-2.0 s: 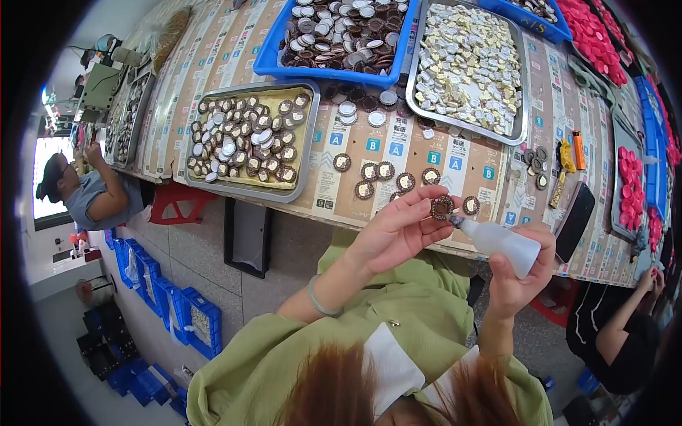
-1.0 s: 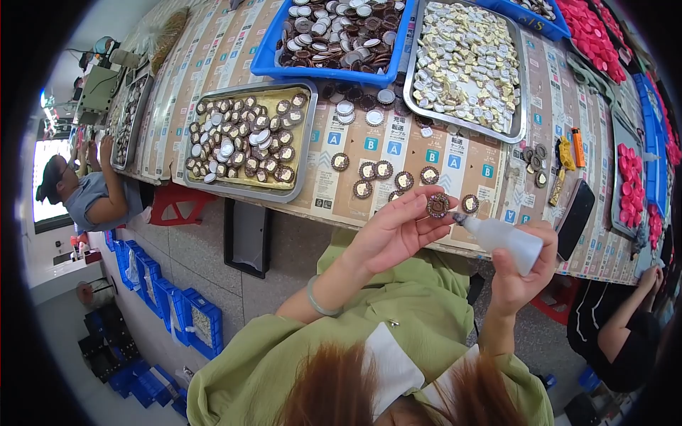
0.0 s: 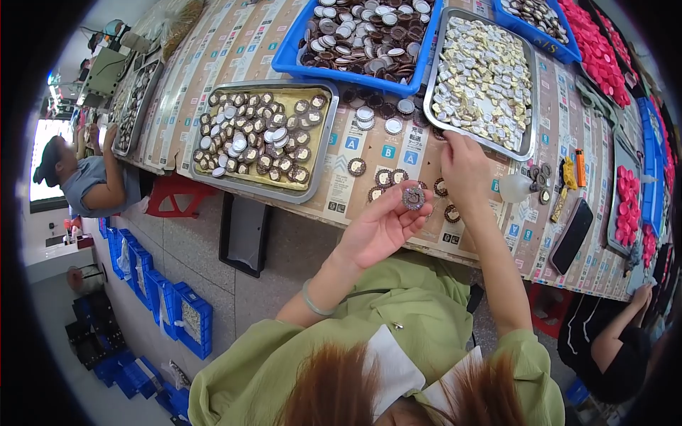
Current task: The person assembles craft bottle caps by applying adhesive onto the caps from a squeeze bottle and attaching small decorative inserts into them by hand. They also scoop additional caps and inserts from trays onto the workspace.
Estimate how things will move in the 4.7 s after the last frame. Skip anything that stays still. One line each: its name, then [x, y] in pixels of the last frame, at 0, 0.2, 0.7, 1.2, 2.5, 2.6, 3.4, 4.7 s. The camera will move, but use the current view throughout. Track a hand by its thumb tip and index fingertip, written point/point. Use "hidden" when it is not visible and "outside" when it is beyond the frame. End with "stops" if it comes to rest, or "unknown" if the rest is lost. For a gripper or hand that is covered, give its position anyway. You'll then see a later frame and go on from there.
white squeeze glue bottle: [515, 187] [515, 187] [515, 187] [515, 187] [515, 187] [515, 187] [515, 187] [514, 248]
brown bottle cap: [413, 197] [416, 197] [421, 195] [420, 195] [438, 218] [440, 220] hidden [412, 173]
small gold insert: hidden [455, 160] [446, 168] [443, 167] [438, 217] [440, 219] hidden [412, 173]
right hand: [445, 145]/[448, 137] [464, 161]/[464, 152] [464, 174]/[464, 165] [450, 173]/[450, 165] [502, 215]/[489, 207] [501, 217]/[489, 210] [515, 226]/[512, 216] [500, 265]/[532, 241]

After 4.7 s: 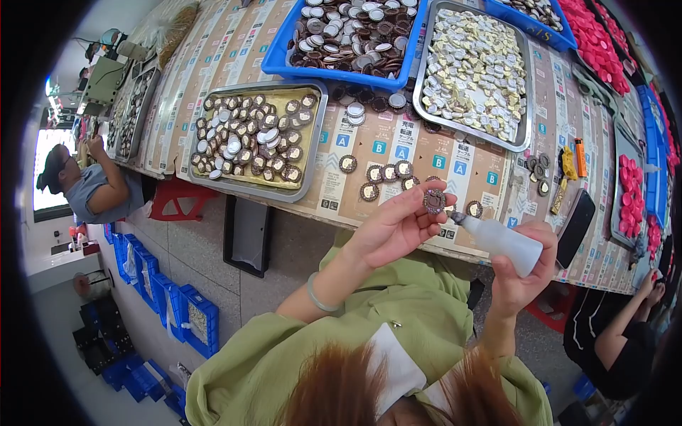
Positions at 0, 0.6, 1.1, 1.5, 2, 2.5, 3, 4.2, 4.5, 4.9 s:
white squeeze glue bottle: [504, 242] [494, 241] [495, 239] [531, 188] [520, 179] stops
brown bottle cap: [434, 200] [435, 203] [435, 206] [421, 192] [402, 185] [401, 188] [407, 190] [426, 207] stops
small gold insert: hidden hidden hidden hidden hidden [453, 143] [453, 163] [426, 206] stops
left hand: [414, 190]/[440, 184] [417, 192]/[443, 188] [418, 195]/[443, 192] [403, 185]/[426, 179] [383, 178]/[405, 171] [382, 181]/[405, 175] [387, 183]/[411, 179] [424, 209]/[436, 194] [424, 208]/[433, 198] [425, 210]/[434, 203]
right hand: [489, 260]/[525, 234] [476, 255]/[511, 235] [479, 250]/[512, 234] [529, 199]/[545, 191] [475, 160]/[477, 150] [459, 146]/[462, 140] [467, 165]/[468, 158] [442, 217]/[440, 205] [488, 213]/[481, 205] [492, 216]/[487, 209]

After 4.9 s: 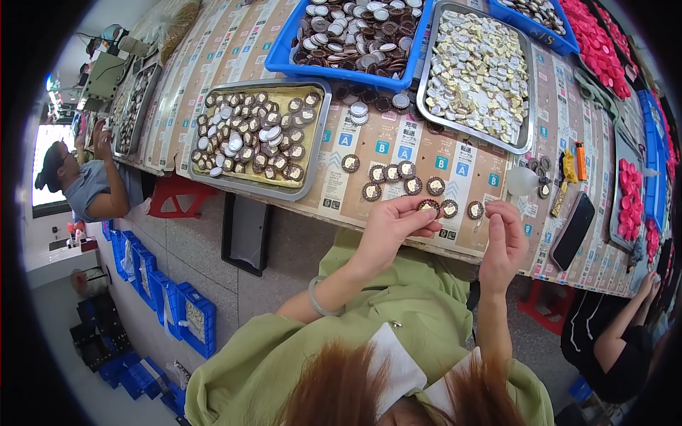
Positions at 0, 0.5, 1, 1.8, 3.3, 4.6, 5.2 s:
brown bottle cap: [428, 210] [433, 208] [444, 216] [453, 231] hidden hidden hidden
brown bottle cap with gold insert: [475, 210] [475, 210] [475, 210] [475, 210] [475, 210] [472, 238] [474, 259]
small gold insert: [428, 209] [432, 208] [444, 216] [453, 231] hidden hidden hidden
left hand: [428, 211]/[437, 204] [433, 215]/[438, 195] [431, 218]/[445, 201] [433, 227]/[446, 219] [412, 183]/[407, 165] [457, 229]/[459, 228] [458, 251]/[460, 259]
right hand: [494, 218]/[489, 210] [479, 219]/[476, 211] [444, 231]/[454, 205] [453, 248]/[461, 217] [490, 228]/[493, 214] [464, 244]/[466, 235] [467, 272]/[464, 260]

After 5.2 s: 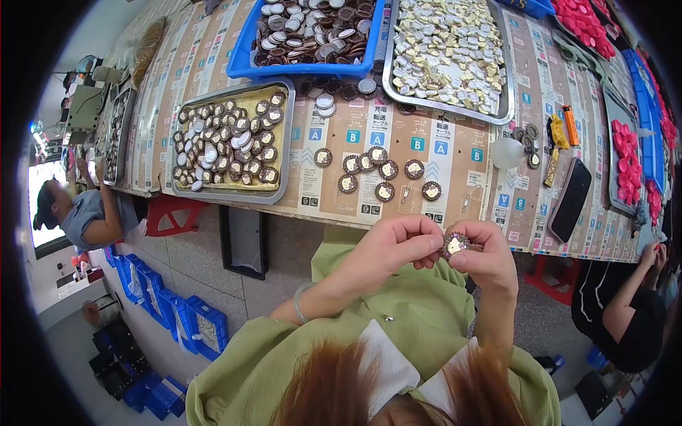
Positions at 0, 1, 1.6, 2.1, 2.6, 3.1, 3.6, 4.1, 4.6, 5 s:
bunch of brown caps with gold inserts: [376, 173] [376, 173] [376, 173] [376, 173] [384, 171] [400, 181] [396, 172] [216, 151] hidden hidden
bunch of plain brown and white caps: [342, 94] [342, 94] [342, 94] [342, 94] [342, 94] [342, 94] [342, 94] [342, 94] [342, 93] [370, 119]
left hand: [437, 239]/[442, 246] [436, 247]/[444, 247] [434, 247]/[440, 245] [387, 179]/[357, 138] [398, 195]/[396, 168] [393, 174]/[383, 170] [382, 168]/[365, 169] [201, 120]/[196, 116] [355, 104]/[340, 87] [378, 129]/[367, 107]
right hand: [449, 260]/[446, 247] [464, 231]/[455, 241] [462, 228]/[445, 239] [460, 208]/[463, 199] [409, 188]/[426, 170] [410, 185]/[420, 183] [411, 163]/[420, 157] [218, 141]/[234, 124] [424, 215]/[430, 193] [508, 181]/[543, 166]

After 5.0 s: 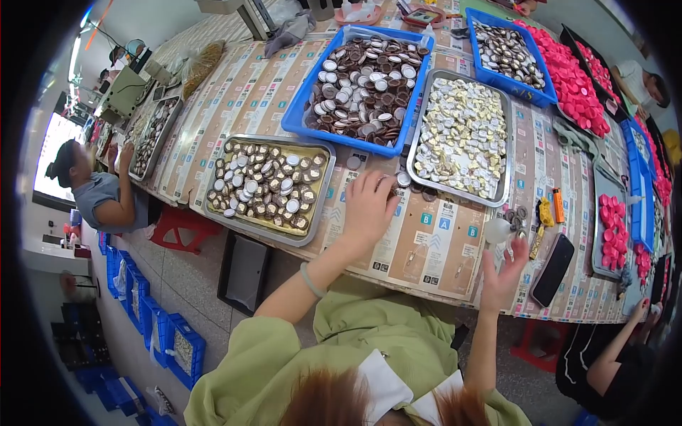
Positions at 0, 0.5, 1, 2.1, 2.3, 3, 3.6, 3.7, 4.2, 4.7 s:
bunch of plain brown and white caps: [390, 192] [401, 204] [401, 204] [401, 204] [392, 203] [422, 215] stops
small gold and white insert: hidden hidden hidden hidden hidden hidden [457, 128] [461, 141] [446, 157] [459, 157]
left hand: [398, 203]/[393, 184] [431, 207]/[432, 187] [441, 185]/[447, 176] [421, 165]/[421, 153] [443, 188]/[446, 183] [443, 115]/[446, 100] [458, 125]/[456, 127] [463, 138]/[462, 141] [446, 153]/[446, 158] [461, 166]/[459, 152]
right hand: [494, 252]/[524, 239] [491, 231]/[502, 221] [506, 242]/[519, 238] [392, 207]/[392, 189] [382, 216]/[378, 193] [476, 186]/[491, 172] [478, 190]/[485, 178] [477, 186]/[484, 176] [457, 173]/[466, 155] [468, 163]/[467, 163]

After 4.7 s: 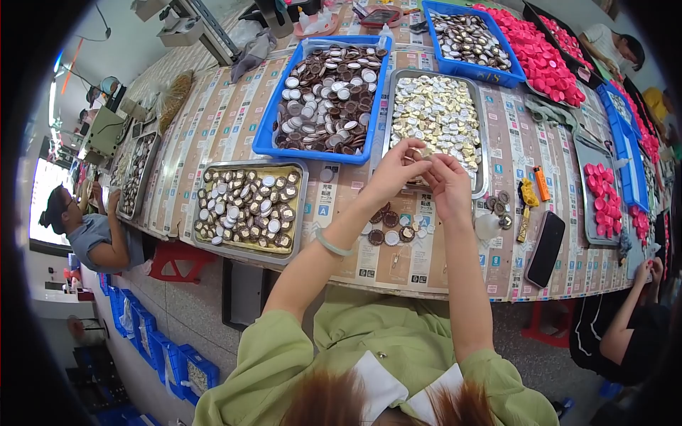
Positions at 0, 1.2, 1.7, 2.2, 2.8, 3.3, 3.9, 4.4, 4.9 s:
small gold and white insert: [426, 153] [437, 167] [446, 170] [445, 193] [438, 231] [420, 259] [409, 256] [391, 258] [430, 252]
left hand: [429, 163]/[427, 149] [431, 161]/[435, 161] [441, 169]/[440, 168] [440, 189]/[439, 189] [429, 228]/[432, 232] [403, 243]/[404, 245] [403, 258]/[401, 256] [385, 262]/[386, 262] [352, 247]/[355, 250]
right hand: [436, 158]/[436, 158] [451, 167]/[451, 164] [454, 172]/[456, 169] [453, 197]/[454, 192] [447, 232]/[442, 230] [429, 256]/[422, 253] [416, 261]/[413, 254] [406, 255]/[400, 245] [436, 250]/[421, 243]

